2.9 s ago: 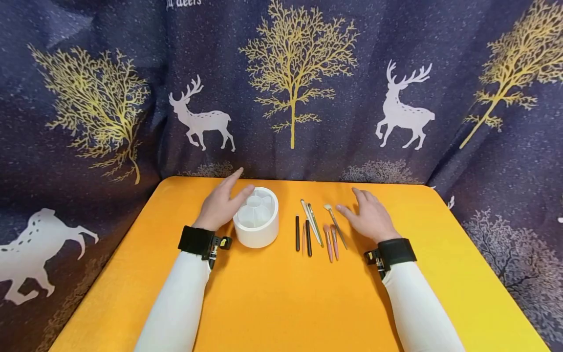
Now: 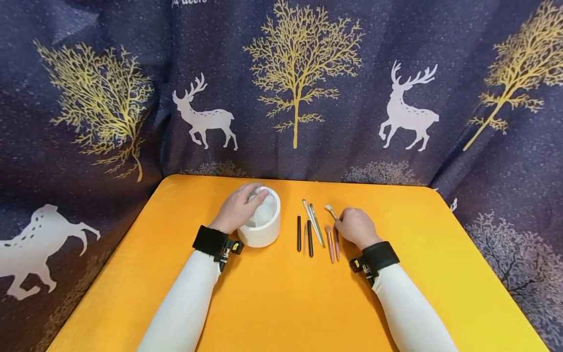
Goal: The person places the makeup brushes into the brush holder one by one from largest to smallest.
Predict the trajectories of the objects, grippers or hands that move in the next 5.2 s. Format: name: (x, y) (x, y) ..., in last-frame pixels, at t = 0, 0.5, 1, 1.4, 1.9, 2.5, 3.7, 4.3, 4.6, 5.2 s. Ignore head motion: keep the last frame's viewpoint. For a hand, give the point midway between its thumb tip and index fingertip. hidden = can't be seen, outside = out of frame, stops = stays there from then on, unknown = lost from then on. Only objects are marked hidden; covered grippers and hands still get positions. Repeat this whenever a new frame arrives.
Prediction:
long makeup brush with cream bristles: (338, 222) (335, 210) (329, 200) (320, 194) (306, 190) (300, 186) (286, 192) (274, 197) stops
right hand: (338, 224) (335, 214) (328, 204) (320, 200) (306, 194) (299, 186) (285, 193) (296, 185) (307, 182) (317, 185)

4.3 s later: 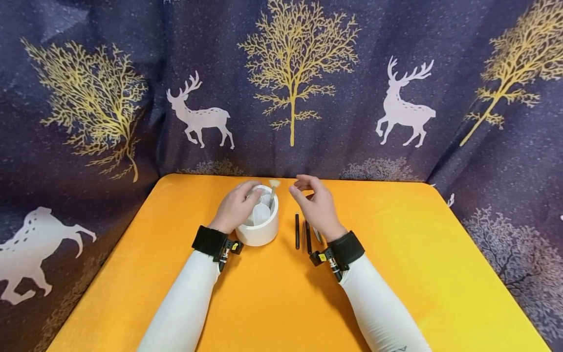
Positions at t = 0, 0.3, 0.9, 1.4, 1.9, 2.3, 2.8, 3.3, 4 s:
right hand: (293, 183) (304, 180) (314, 183) (317, 188) (323, 193) (326, 198) (330, 213) (332, 227) (334, 233)

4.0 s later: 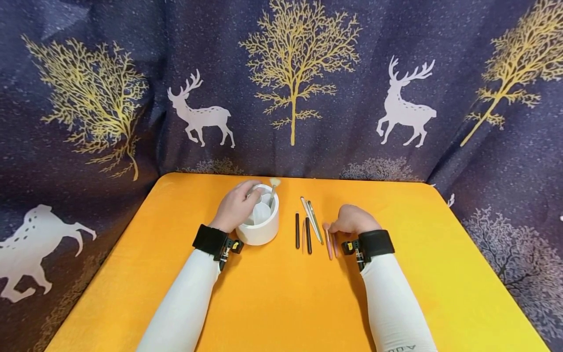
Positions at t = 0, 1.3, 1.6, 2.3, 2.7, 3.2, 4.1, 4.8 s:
slim pink makeup brush: (335, 241) (335, 229) (333, 215) (326, 190) (320, 185) (309, 183) (291, 188) (283, 194)
right hand: (334, 233) (331, 226) (331, 213) (326, 186) (320, 183) (310, 183) (293, 187) (284, 192)

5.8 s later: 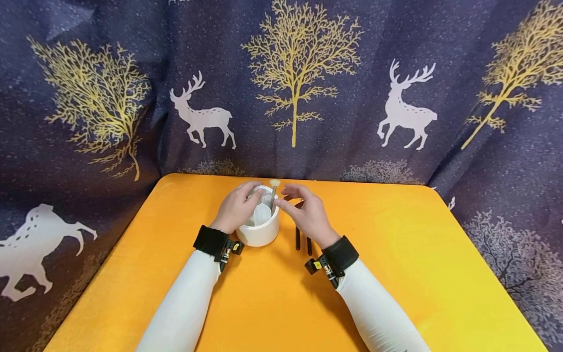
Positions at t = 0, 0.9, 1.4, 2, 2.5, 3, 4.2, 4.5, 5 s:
right hand: (280, 195) (306, 183) (315, 183) (321, 189) (323, 193) (324, 202) (327, 232) (327, 237) (327, 241)

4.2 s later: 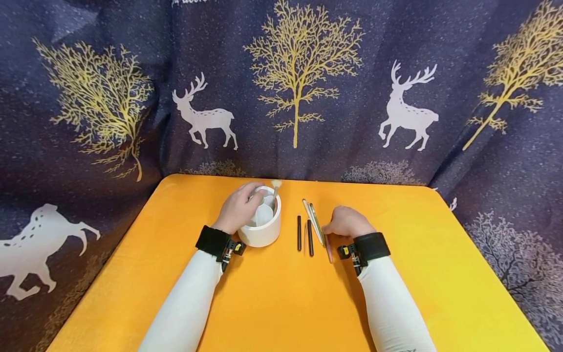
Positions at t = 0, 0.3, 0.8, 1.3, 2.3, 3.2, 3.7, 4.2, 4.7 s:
pink makeup brush with wide reddish bristles: (328, 244) (328, 245) (328, 244) (332, 239) (329, 214) (319, 193) (313, 190) (303, 189) (295, 190)
right hand: (329, 233) (328, 237) (328, 242) (328, 239) (327, 213) (319, 191) (314, 187) (304, 188) (295, 191)

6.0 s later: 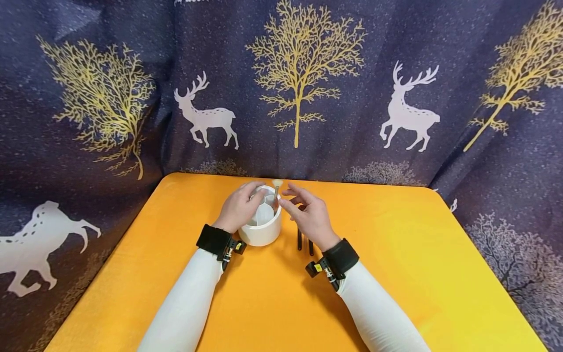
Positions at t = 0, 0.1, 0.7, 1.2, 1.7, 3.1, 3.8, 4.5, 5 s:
right hand: (283, 194) (285, 191) (300, 185) (313, 183) (319, 188) (313, 216) (311, 224) (313, 221) (317, 218)

